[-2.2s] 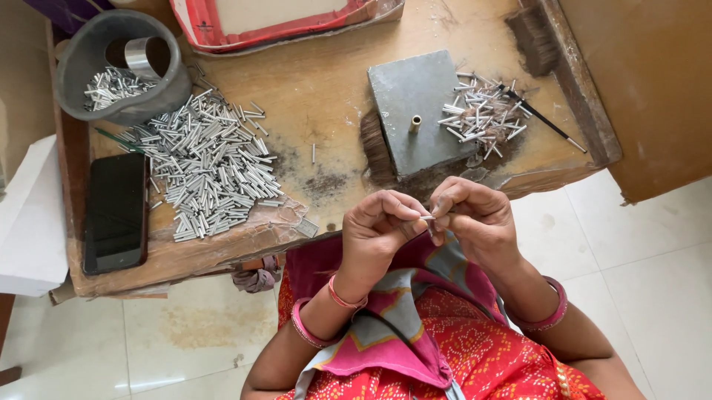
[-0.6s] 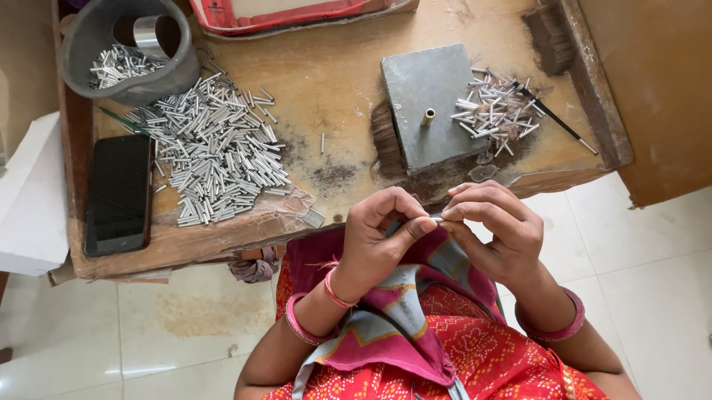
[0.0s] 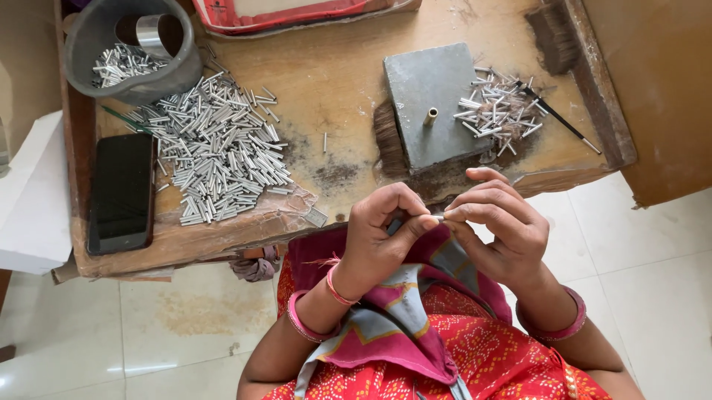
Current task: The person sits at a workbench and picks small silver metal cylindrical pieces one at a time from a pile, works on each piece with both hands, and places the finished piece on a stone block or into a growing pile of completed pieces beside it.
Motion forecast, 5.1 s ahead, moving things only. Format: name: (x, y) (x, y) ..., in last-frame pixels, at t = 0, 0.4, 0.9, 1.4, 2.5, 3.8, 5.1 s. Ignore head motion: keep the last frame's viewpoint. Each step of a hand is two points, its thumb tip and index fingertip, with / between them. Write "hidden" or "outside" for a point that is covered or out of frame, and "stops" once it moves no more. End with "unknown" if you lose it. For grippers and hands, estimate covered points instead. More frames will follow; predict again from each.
tuft of brown bristles: hidden hidden hidden hidden hidden (393, 140) (451, 173)
left hand: (435, 220)/(421, 220) (433, 221)/(424, 230) (439, 222)/(423, 222) (432, 225)/(415, 221) (367, 99)/(384, 88) (380, 148)/(379, 137) (437, 124)/(431, 100)
right hand: (446, 219)/(454, 213) (448, 220)/(456, 215) (446, 222)/(451, 217) (443, 226)/(441, 220) (398, 168)/(397, 159) (411, 147)/(411, 142) (459, 169)/(458, 167)

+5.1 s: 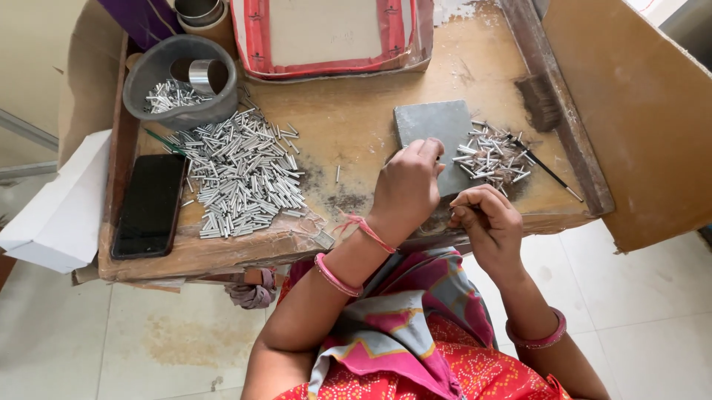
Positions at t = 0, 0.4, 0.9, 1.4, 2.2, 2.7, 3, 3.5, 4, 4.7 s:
tuft of brown bristles: (452, 210) (451, 189) hidden hidden hidden hidden (456, 188) (449, 207) (435, 226) (435, 221)
left hand: (441, 168)/(436, 148) (442, 185)/(432, 180) (439, 189)/(430, 181) (437, 188)/(429, 182) (437, 187)/(430, 182) (434, 191)/(431, 180) (449, 197)/(439, 169) (440, 206)/(434, 207) (424, 216)/(420, 216) (393, 205)/(398, 197)
right hand: (459, 207)/(458, 205) (459, 186)/(457, 185) (446, 179)/(441, 170) (448, 192)/(441, 168) (443, 193)/(442, 162) (441, 174)/(441, 164) (464, 178)/(464, 177) (473, 206)/(470, 198) (442, 227)/(446, 218) (443, 222)/(447, 218)

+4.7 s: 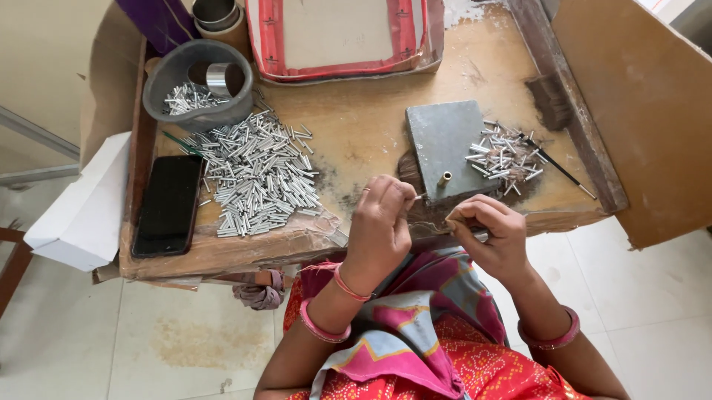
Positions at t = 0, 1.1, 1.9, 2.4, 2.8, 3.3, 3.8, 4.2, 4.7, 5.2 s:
small silver tube: (418, 198) hidden (454, 235) (450, 230) (452, 228) (458, 234) (459, 236) (460, 239) hidden hidden
tuft of brown bristles: (445, 221) (449, 235) hidden hidden hidden hidden hidden hidden hidden hidden
left hand: (404, 204)/(409, 197) (453, 248)/(454, 241) (449, 240)/(443, 238) (448, 236)/(441, 234) (446, 235)/(438, 231) (449, 235)/(444, 234) (455, 240)/(445, 236) (465, 244)/(446, 242) (450, 230)/(442, 236) (404, 168)/(399, 154)
right hand: (454, 222)/(457, 218) (470, 252)/(460, 240) (474, 238)/(470, 232) (465, 237)/(465, 228) (463, 240)/(466, 213) (464, 237)/(470, 224) (467, 237)/(473, 230) (468, 238)/(471, 230) (456, 234)/(461, 225) (462, 185)/(471, 169)

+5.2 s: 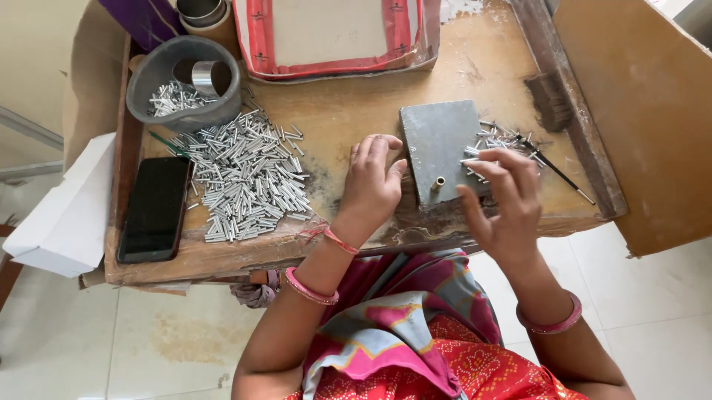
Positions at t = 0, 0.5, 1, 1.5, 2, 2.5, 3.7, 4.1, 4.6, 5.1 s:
small silver tube: hidden hidden hidden hidden hidden hidden hidden (447, 212) (449, 224) (450, 235)
tuft of brown bristles: hidden hidden hidden hidden (426, 205) (440, 225) (432, 225) hidden hidden hidden
left hand: (403, 160)/(398, 145) (410, 145)/(405, 149) (368, 133)/(383, 136) (394, 183)/(393, 168) (404, 200)/(404, 174) (432, 220)/(428, 220) (383, 199)/(385, 195) (438, 220)/(443, 212) (444, 245)/(447, 233) (445, 241)/(438, 236)
right hand: (463, 179)/(473, 163) (439, 148)/(433, 136) (401, 178)/(397, 167) (406, 180)/(404, 171) (440, 196)/(438, 195) (440, 236)/(443, 216) (439, 226)/(444, 221) (461, 212)/(451, 214) (463, 241)/(449, 229) (471, 242)/(471, 236)

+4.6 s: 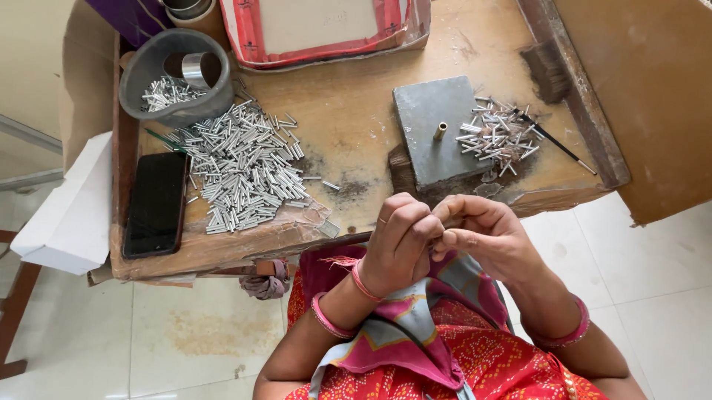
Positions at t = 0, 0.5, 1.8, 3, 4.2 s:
small silver tube: (441, 210) (444, 221) (448, 230) hidden hidden
left hand: (437, 231)/(438, 219) (439, 228)/(432, 223) (443, 233)/(437, 229) (453, 219)/(404, 152) (392, 183)/(393, 171)
right hand: (457, 226)/(443, 216) (466, 227)/(465, 222) (457, 232)/(457, 219) (496, 155)/(502, 156) (409, 184)/(407, 176)

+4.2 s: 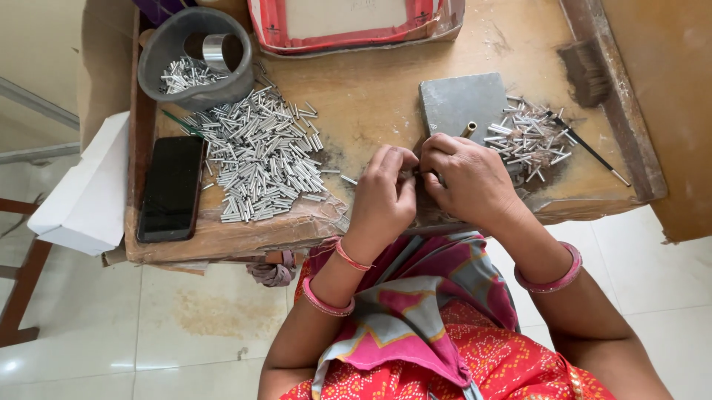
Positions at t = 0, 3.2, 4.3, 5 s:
small silver tube: (348, 179) hidden (429, 195) (429, 201)
left hand: (409, 177)/(412, 164) (428, 192)/(430, 175) (424, 199)/(415, 196) (419, 201)/(417, 202)
right hand: (427, 179)/(426, 170) (463, 176)/(457, 176) (443, 199)/(439, 192) (437, 205)/(436, 188)

